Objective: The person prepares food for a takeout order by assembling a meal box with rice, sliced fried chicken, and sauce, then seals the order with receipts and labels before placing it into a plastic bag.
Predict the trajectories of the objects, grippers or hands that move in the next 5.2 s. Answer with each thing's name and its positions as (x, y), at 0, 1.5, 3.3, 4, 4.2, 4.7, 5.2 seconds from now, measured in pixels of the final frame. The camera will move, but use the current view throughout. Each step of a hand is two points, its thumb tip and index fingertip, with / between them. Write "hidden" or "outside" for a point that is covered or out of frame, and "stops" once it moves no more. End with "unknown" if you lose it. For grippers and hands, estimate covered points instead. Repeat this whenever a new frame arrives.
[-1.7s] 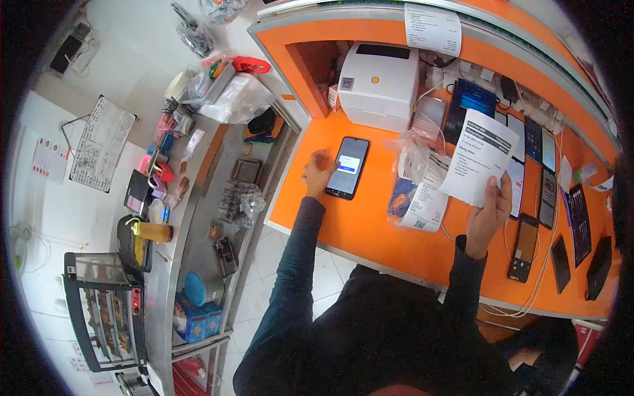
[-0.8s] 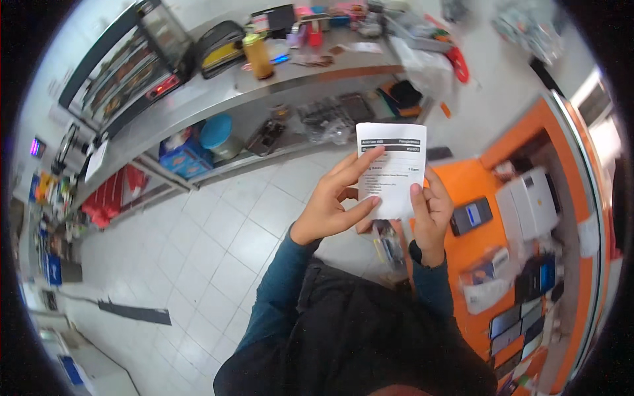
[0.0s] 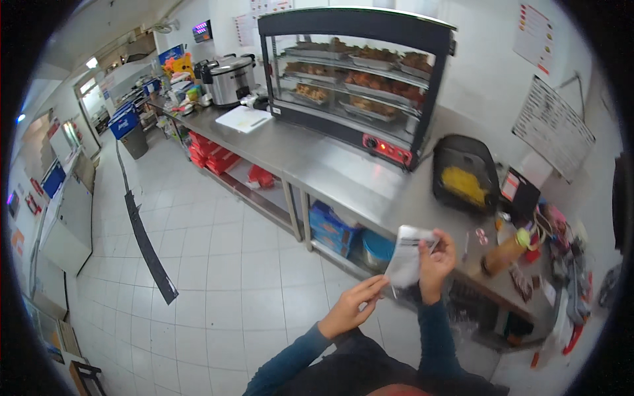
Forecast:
blue and orange takeout box: hidden hidden (185, 70) (169, 84) (168, 89) (180, 103) (214, 118)
blue and orange takeout box: hidden hidden hidden (205, 112) (213, 115) (241, 126) (272, 142)
left hand: (372, 301)/(385, 280) (200, 131)/(202, 131) (153, 117)/(153, 118) (166, 85)/(169, 85) (167, 90)/(169, 92) (192, 90)/(196, 92) (229, 100)/(233, 104)
right hand: (418, 241)/(434, 230) (244, 53)/(250, 48) (191, 69)/(192, 68) (172, 87)/(175, 85) (164, 96)/(167, 88) (170, 105)/(179, 108) (208, 123)/(214, 124)

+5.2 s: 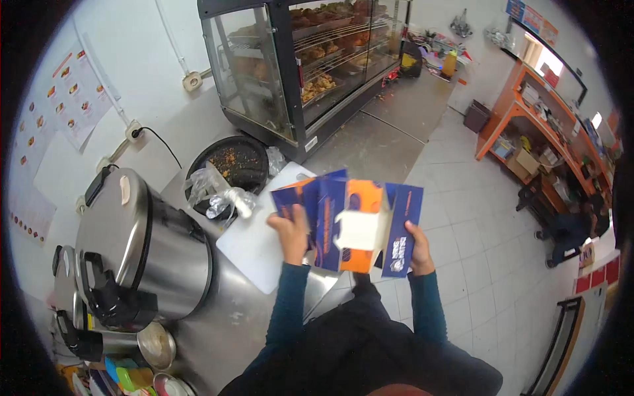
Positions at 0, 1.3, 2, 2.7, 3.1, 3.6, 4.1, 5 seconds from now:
blue and orange takeout box: (369, 227) (361, 163) hidden hidden hidden (363, 150) (363, 150) (354, 146)
blue and orange takeout box: (297, 203) (382, 108) stops
steel rice cooker lid: (114, 233) (114, 233) (99, 228) (120, 144) (104, 158) (81, 188) (114, 224) (114, 224)
paper-wrapped rice ball: hidden hidden hidden (131, 251) (131, 250) (154, 257) (330, 191) (338, 189)
paper-wrapped rice ball: hidden hidden hidden (141, 237) (140, 238) (127, 220) (316, 199) (310, 215)
left hand: (294, 206)/(280, 213) (224, 203)/(195, 195) (49, 265)/(44, 249) (39, 214)/(41, 210) (45, 259)/(42, 251) (54, 288)/(39, 270) (89, 303)/(79, 309) (332, 162)/(315, 152)
right hand: (408, 219)/(394, 217) (385, 147)/(384, 143) (213, 176)/(204, 170) (139, 284)/(124, 260) (136, 281)/(125, 259) (143, 276)/(115, 234) (314, 214)/(324, 181) (381, 161)/(382, 158)

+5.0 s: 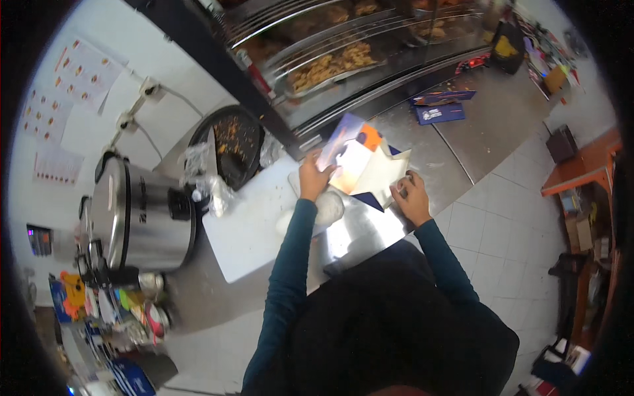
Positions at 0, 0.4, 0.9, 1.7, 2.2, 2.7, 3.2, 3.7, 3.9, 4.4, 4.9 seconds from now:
blue and orange takeout box: (442, 107) (442, 107) (442, 107) (438, 100) (426, 132) (434, 142) (429, 138) (431, 121) stops
paper-wrapped rice ball: (328, 207) (335, 215) (392, 186) (378, 193) stops
paper-wrapped rice ball: (287, 223) (287, 223) (287, 223) (282, 226) (445, 169) (423, 122) (431, 159) (430, 142) stops
left hand: (334, 169)/(318, 151) (347, 228)/(341, 204) (399, 189)/(396, 169) (292, 223)/(273, 210) (427, 154)/(443, 153) (436, 124)/(427, 111) (445, 163)/(435, 152) (374, 176)/(378, 162) (224, 163)/(221, 157) (204, 148)/(201, 147) (242, 208)/(240, 204)
right hand: (396, 192)/(399, 188) (385, 186)/(394, 169) (386, 206)/(407, 167) (415, 122)/(431, 101) (430, 173)/(428, 149) (448, 188)/(449, 172) (444, 185)/(456, 178) (430, 170)/(438, 149) (430, 160)/(439, 140) (305, 199)/(299, 188) (255, 159)/(228, 164)

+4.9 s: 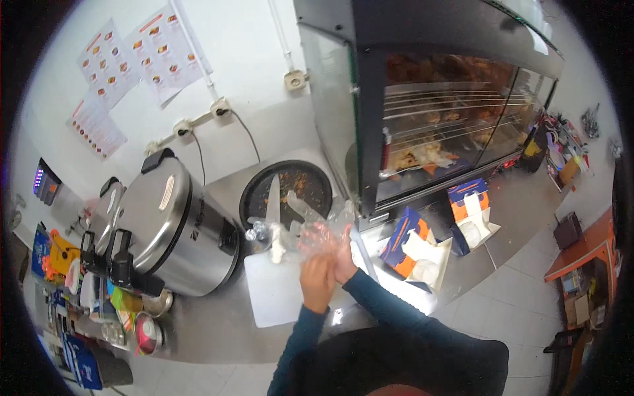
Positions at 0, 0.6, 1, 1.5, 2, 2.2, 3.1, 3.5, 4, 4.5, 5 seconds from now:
large kitchen knife: (273, 210) (284, 206) (273, 207) (261, 205) (252, 239) (268, 265) (283, 287) (287, 287) (284, 288) (282, 289) (290, 290)
sliding glass warmer door: (441, 124) (441, 124) (440, 117) (444, 117) (504, 121) (508, 120) (521, 104) (521, 104) (521, 104) (521, 104) hidden
breaded fried chicken cutlet: hidden hidden hidden hidden hidden hidden hidden (454, 70) (453, 69) (453, 124) (331, 278)
left hand: (328, 262)/(329, 258) (301, 226)/(299, 219) (287, 228)/(276, 223) (265, 228)/(255, 220) (267, 265)/(261, 264) (287, 298)/(273, 295) (305, 314)/(289, 316) (307, 313)/(295, 315) (306, 314)/(291, 315) (304, 316)/(289, 317) (300, 323)/(297, 327)
right hand: (351, 221)/(316, 217) (394, 155)/(401, 147) (388, 163)/(390, 156) (387, 154)/(388, 146) (473, 139)/(477, 136) (483, 136)/(485, 133) (461, 48)/(464, 37) (463, 60)/(464, 49) (462, 69)/(462, 58) (459, 146)/(468, 104) (335, 289)/(325, 267)

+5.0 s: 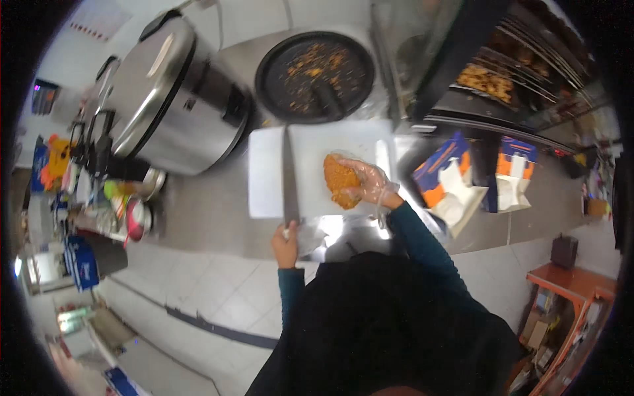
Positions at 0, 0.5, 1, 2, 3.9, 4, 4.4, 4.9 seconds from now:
large kitchen knife: (289, 181) (303, 185) (308, 191) (318, 192) (292, 209) (292, 209) (329, 191) (411, 227)
breaded fried chicken cutlet: (342, 181) (331, 184) (331, 184) (331, 184) (331, 184) (331, 184) (329, 174) (449, 207)
left hand: (294, 224)/(289, 227) (277, 217)/(272, 217) (287, 214)/(284, 211) (292, 208)/(289, 204) (299, 242)/(300, 243) (300, 241)/(301, 242) (331, 228)/(329, 227) (398, 238)/(391, 237)
right hand: (343, 195)/(338, 165) (335, 156)/(334, 142) (314, 159)/(307, 144) (334, 154)/(341, 129) (352, 211)/(351, 184) (350, 210)/(345, 180) (331, 213)/(330, 163) (429, 212)/(465, 195)

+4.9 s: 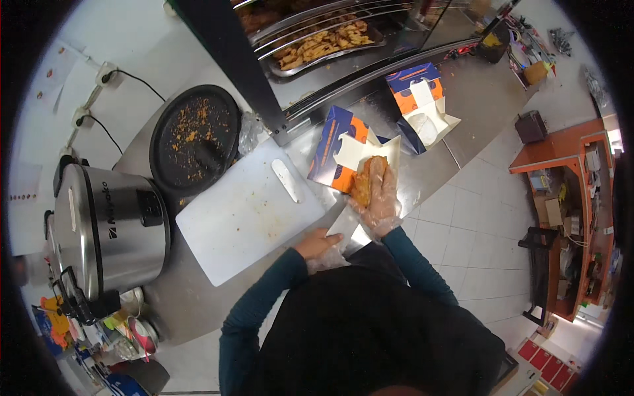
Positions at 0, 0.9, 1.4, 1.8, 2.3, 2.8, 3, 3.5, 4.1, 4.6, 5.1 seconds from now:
large kitchen knife: (349, 218) (267, 227) (234, 259) (229, 271) (230, 244) (239, 234) (239, 237) (255, 243) (262, 239) (270, 239) (274, 244)
breaded fried chicken cutlet: (369, 181) (385, 149) stops
breaded fried chicken cutlet: hidden hidden hidden hidden outside (260, 223) (262, 223) stops
left hand: (340, 235)/(337, 236) (260, 283)/(264, 284) (257, 276)/(255, 277) (253, 282)/(254, 285) (257, 274)/(260, 277) (253, 269)/(253, 271) (249, 272)/(248, 274) (258, 274)/(256, 274) (262, 270)/(261, 272) (265, 270)/(263, 270) (256, 269)/(254, 268)
right hand: (349, 199)/(375, 162) (368, 146)/(381, 137) outside outside outside (251, 216)/(245, 209) (256, 219)/(259, 203) (234, 214)/(219, 207) (244, 207)/(229, 197) (253, 207)/(237, 190) (269, 208)/(261, 182)

